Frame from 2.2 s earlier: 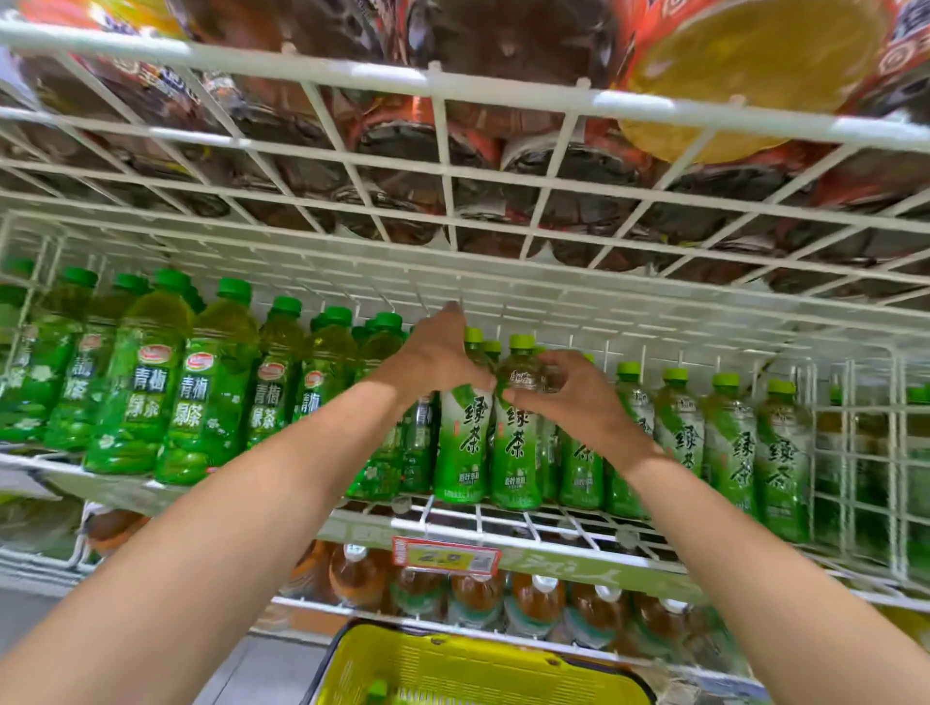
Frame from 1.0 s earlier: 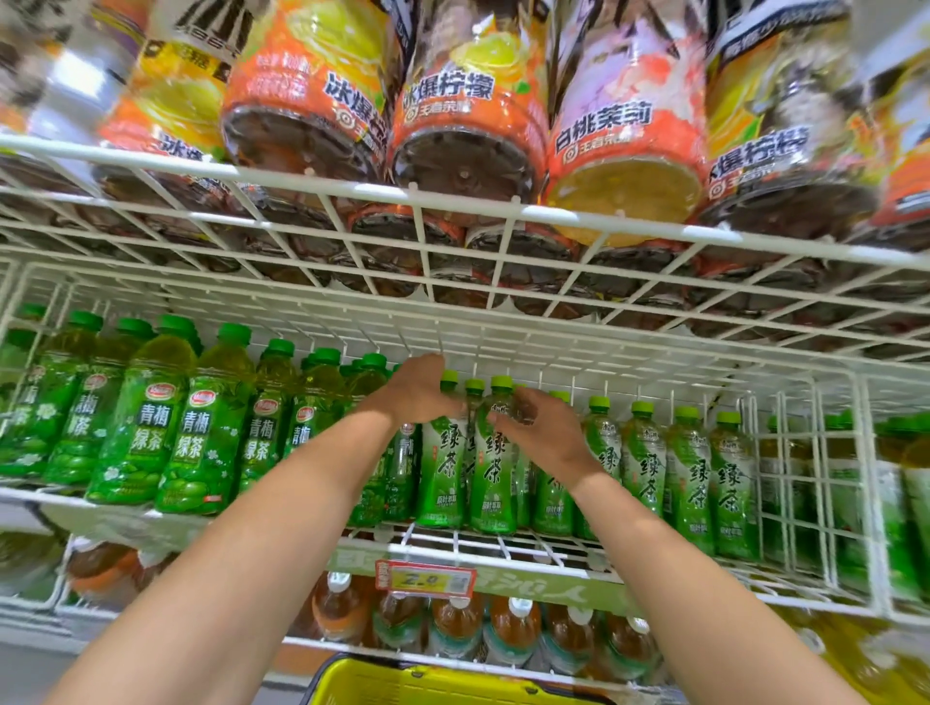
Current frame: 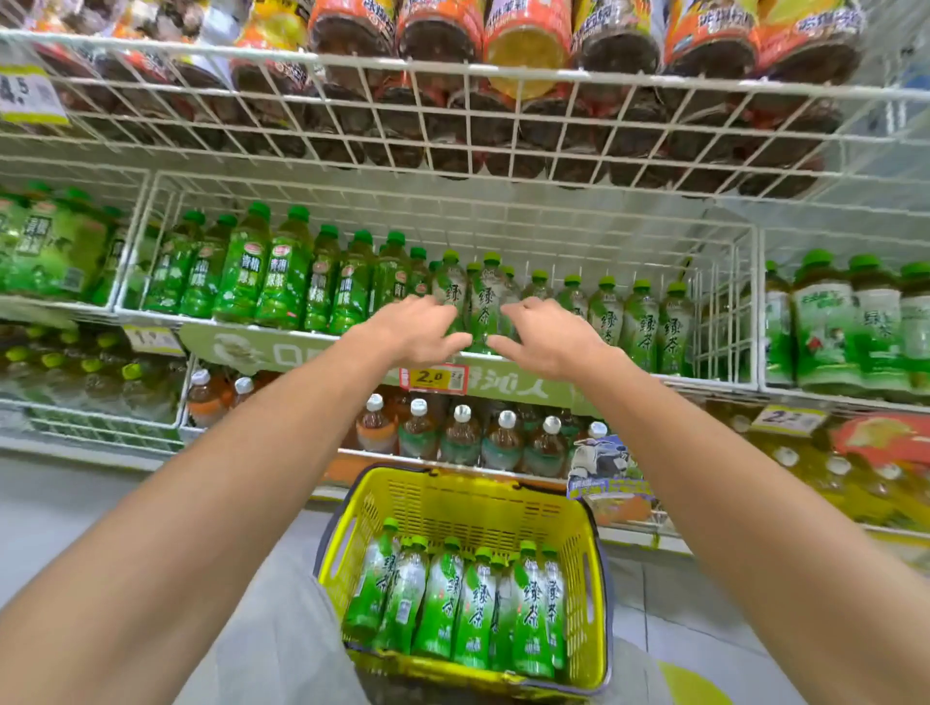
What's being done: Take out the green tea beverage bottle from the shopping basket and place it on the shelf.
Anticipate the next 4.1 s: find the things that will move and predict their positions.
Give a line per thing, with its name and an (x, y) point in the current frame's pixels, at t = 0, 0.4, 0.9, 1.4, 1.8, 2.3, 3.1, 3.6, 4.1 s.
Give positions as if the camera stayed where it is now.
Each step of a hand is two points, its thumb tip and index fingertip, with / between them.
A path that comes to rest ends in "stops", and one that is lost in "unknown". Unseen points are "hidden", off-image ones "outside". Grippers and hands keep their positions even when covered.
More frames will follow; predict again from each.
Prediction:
green tea bottle: (404, 596) (404, 596) (404, 596) (404, 596) (402, 593) (401, 588) (403, 579) (421, 452) (474, 313)
green tea bottle: (440, 599) (440, 599) (440, 599) (440, 599) (436, 599) (438, 601) (439, 590) (466, 459) (524, 312)
left hand: (470, 336)/(447, 315) (455, 420)/(425, 407) (434, 527)/(412, 525) (436, 542)/(419, 551) (428, 557)/(422, 541) (430, 566)/(422, 549) (419, 572)/(408, 530) (439, 451)/(430, 415) (501, 303)/(477, 283)
right hand: (489, 338)/(509, 312) (478, 436)/(494, 410) (448, 547)/(470, 541) (435, 552)/(454, 552) (431, 560)/(454, 547) (436, 578)/(461, 545) (432, 581)/(472, 540) (453, 452)/(486, 415) (516, 296)/(548, 268)

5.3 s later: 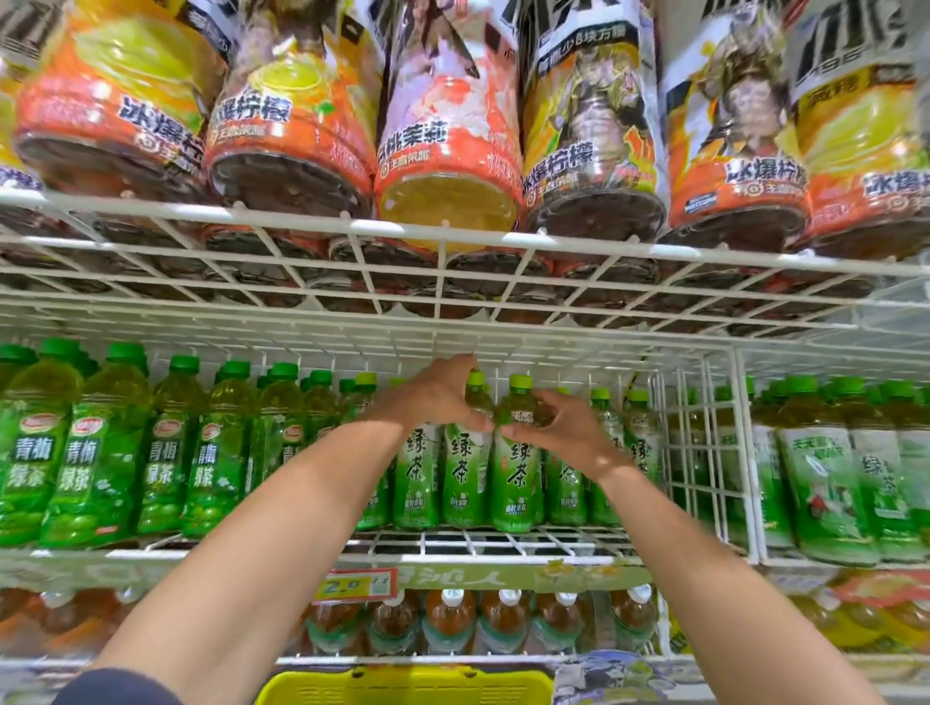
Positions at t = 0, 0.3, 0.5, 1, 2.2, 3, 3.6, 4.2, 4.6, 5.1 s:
green tea bottle: (466, 454) (466, 460) (465, 460) (465, 465) (460, 433) stops
left hand: (494, 433)/(478, 367) (489, 432)/(475, 377) (486, 432)/(471, 374) (481, 430)/(467, 384) (369, 514)/(338, 474) outside/(369, 625) outside outside outside outside
right hand: (498, 436)/(528, 392) (506, 431)/(524, 399) (506, 432)/(521, 407) (493, 432)/(520, 395) (397, 494)/(426, 453) outside/(481, 622) outside outside outside outside

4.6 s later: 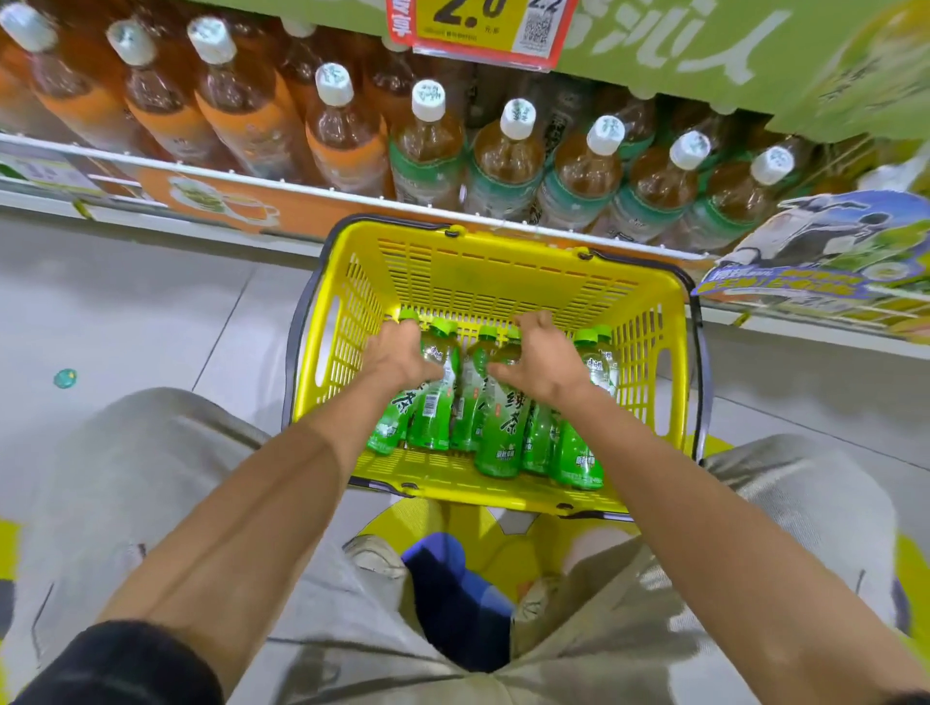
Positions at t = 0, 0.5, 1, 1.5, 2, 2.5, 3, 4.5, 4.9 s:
green tea bottle: (398, 404) (437, 391) (727, 149) hidden hidden outside outside outside outside
green tea bottle: (503, 411) (504, 398) (720, 227) hidden outside outside outside outside outside
left hand: (443, 370)/(412, 355) (467, 375)/(433, 322) (609, 217)/(532, 127) unknown
right hand: (488, 367)/(519, 327) (487, 398)/(502, 321) (649, 229)/(708, 38) unknown

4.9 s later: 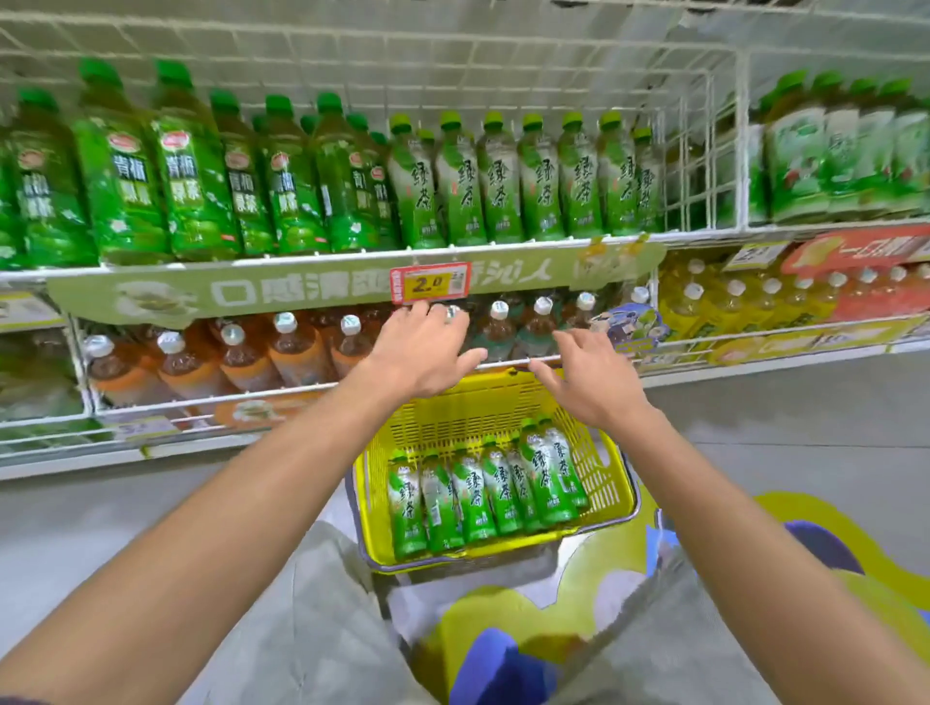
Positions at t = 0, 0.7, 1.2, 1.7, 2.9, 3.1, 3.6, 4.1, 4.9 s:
green tea bottle: (405, 506) (405, 506) (405, 506) (412, 507) (433, 499) (441, 471) (469, 257) (451, 139) (399, 162)
green tea bottle: (543, 474) (543, 474) (544, 475) (547, 476) (542, 472) (528, 440) (529, 256) (498, 156) (448, 171)
left hand: (483, 350)/(455, 319) (430, 448)/(404, 454) (414, 458)/(406, 463) (421, 447)/(396, 443) (460, 472)/(434, 447) (448, 437)/(420, 414) (464, 215)/(461, 188) (463, 92)/(458, 65) (416, 130)/(400, 119)
right hand: (535, 363)/(560, 338) (520, 449)/(540, 433) (526, 453)/(541, 426) (526, 453)/(541, 423) (526, 457)/(531, 420) (515, 425)/(521, 382) (522, 238)/(538, 177) (486, 121)/(513, 71) (433, 133)/(451, 89)

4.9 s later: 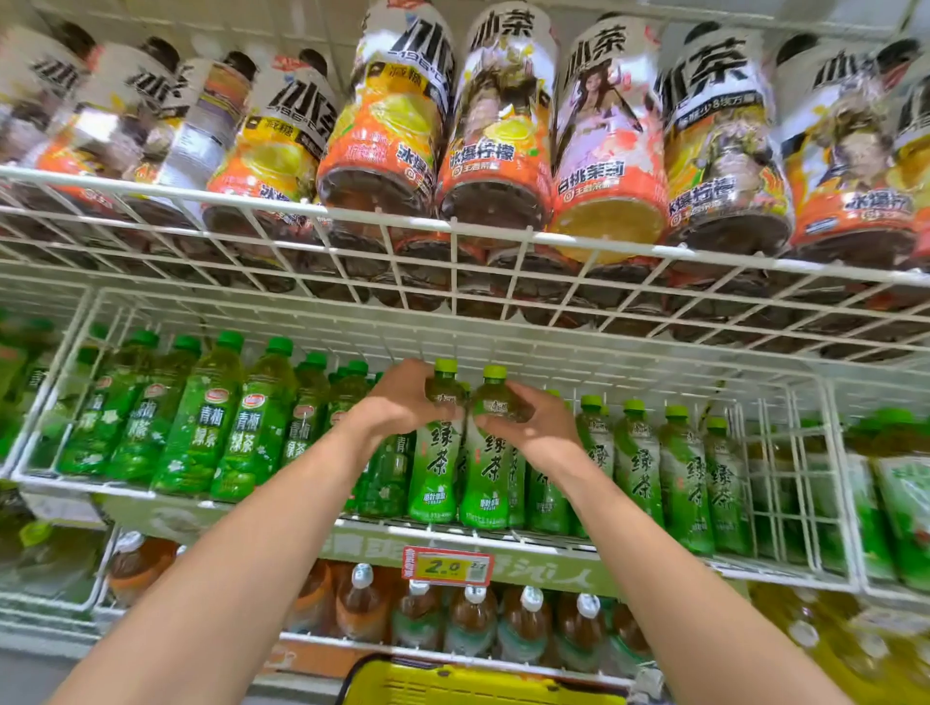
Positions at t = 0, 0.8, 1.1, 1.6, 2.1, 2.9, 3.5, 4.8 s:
left hand: (461, 415)/(450, 403) (458, 416)/(436, 382) (455, 414)/(436, 388) (457, 416)/(438, 377) (462, 436)/(435, 407) (486, 630)/(464, 567) outside outside
right hand: (475, 423)/(505, 379) (468, 420)/(498, 387) (467, 418)/(501, 384) (469, 406)/(498, 385) (480, 441)/(498, 408) (533, 636)/(571, 558) outside outside

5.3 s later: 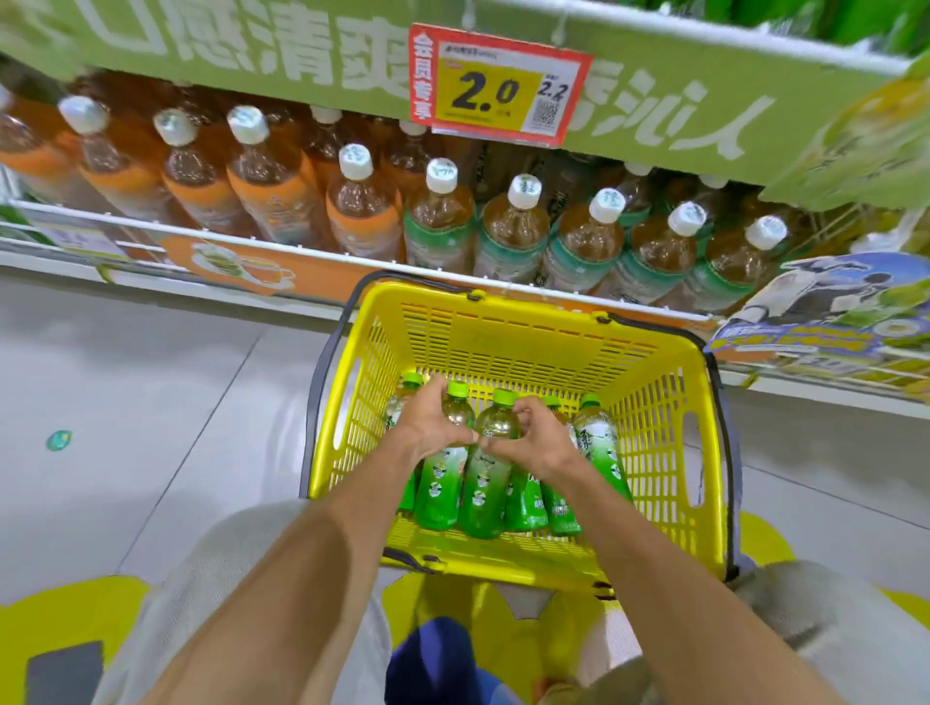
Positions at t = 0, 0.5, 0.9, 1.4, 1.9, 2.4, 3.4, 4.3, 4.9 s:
green tea bottle: (445, 458) (478, 425) (633, 215) outside outside outside outside outside outside
green tea bottle: (490, 465) (541, 435) (758, 238) hidden outside outside outside outside outside
left hand: (482, 436)/(450, 387) (509, 409)/(479, 334) (655, 190)/(654, 6) unknown
right hand: (481, 446)/(510, 411) (534, 423)/(562, 363) (720, 194)/(788, 91) unknown

